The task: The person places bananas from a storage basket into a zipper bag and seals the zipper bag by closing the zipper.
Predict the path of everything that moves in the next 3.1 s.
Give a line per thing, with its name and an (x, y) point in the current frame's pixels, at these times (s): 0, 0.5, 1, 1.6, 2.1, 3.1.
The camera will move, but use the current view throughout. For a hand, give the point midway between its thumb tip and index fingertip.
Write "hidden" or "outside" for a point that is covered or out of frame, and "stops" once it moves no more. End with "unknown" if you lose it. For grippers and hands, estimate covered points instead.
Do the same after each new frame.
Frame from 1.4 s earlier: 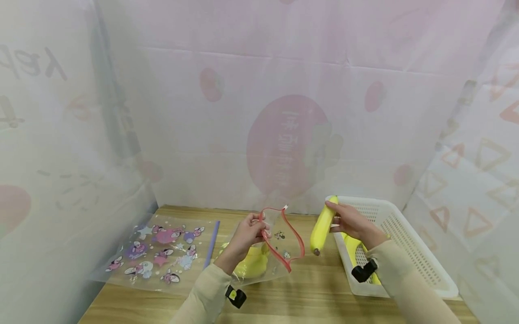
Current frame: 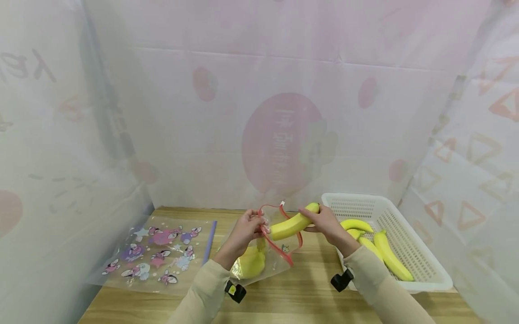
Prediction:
yellow banana: (291, 225) (289, 224) (282, 225) (276, 232) (268, 238) (254, 250)
right hand: (295, 210) (292, 209) (282, 212) (279, 220) (275, 225) (304, 212)

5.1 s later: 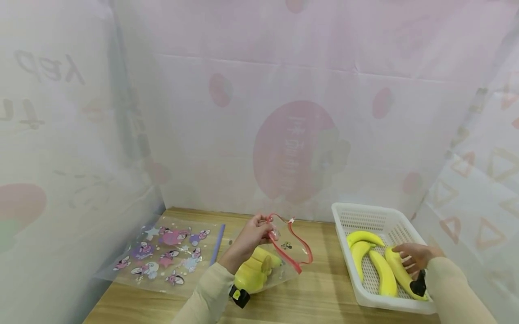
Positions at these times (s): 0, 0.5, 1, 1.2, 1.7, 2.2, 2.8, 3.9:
yellow banana with green stem: (401, 273) (401, 273) (399, 273) (398, 274) (394, 264) (385, 253) (372, 241) (342, 227)
right hand: (388, 253) (386, 257) (383, 261) (382, 262) (382, 252) (369, 239) (359, 225) (332, 216)

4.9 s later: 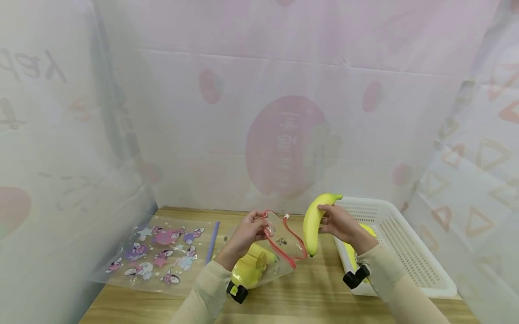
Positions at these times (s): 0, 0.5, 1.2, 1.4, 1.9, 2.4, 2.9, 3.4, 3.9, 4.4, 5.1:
yellow banana with green stem: (312, 219) (300, 220) (291, 228) (291, 228) (286, 229) (285, 229) (275, 236) (261, 246) (256, 247) (257, 246) (261, 244)
right hand: (308, 207) (299, 210) (290, 216) (290, 217) (289, 221) (291, 223) (283, 234) (276, 245) (277, 244) (279, 250) (285, 260)

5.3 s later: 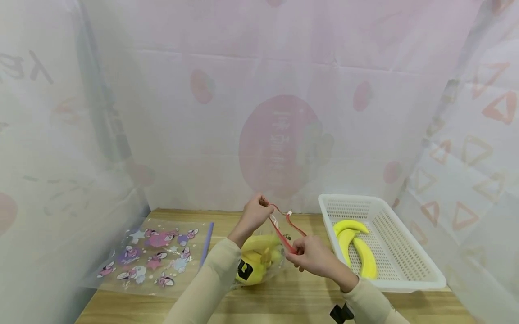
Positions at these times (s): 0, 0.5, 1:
left hand: (264, 206) (263, 202) (250, 202)
right hand: (283, 258) (290, 249) (298, 233)

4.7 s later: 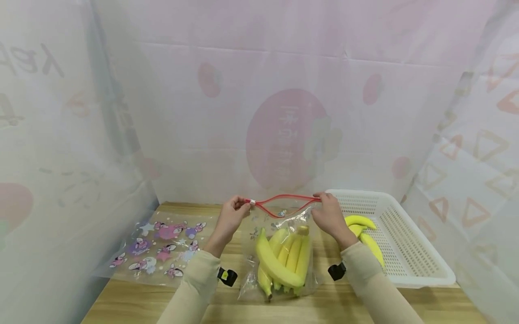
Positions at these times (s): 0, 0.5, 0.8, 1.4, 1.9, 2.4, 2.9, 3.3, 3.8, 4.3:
right hand: (307, 202) (266, 204) (253, 205) (248, 204) (246, 206) (251, 208) (257, 208) (262, 208) (263, 208) (271, 210)

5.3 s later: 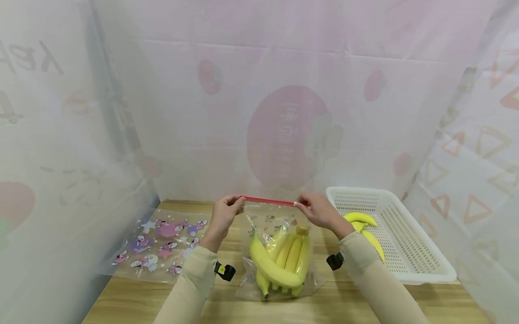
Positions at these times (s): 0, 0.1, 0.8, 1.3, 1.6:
right hand: (288, 206) (289, 206) (297, 205) (306, 205) (311, 205)

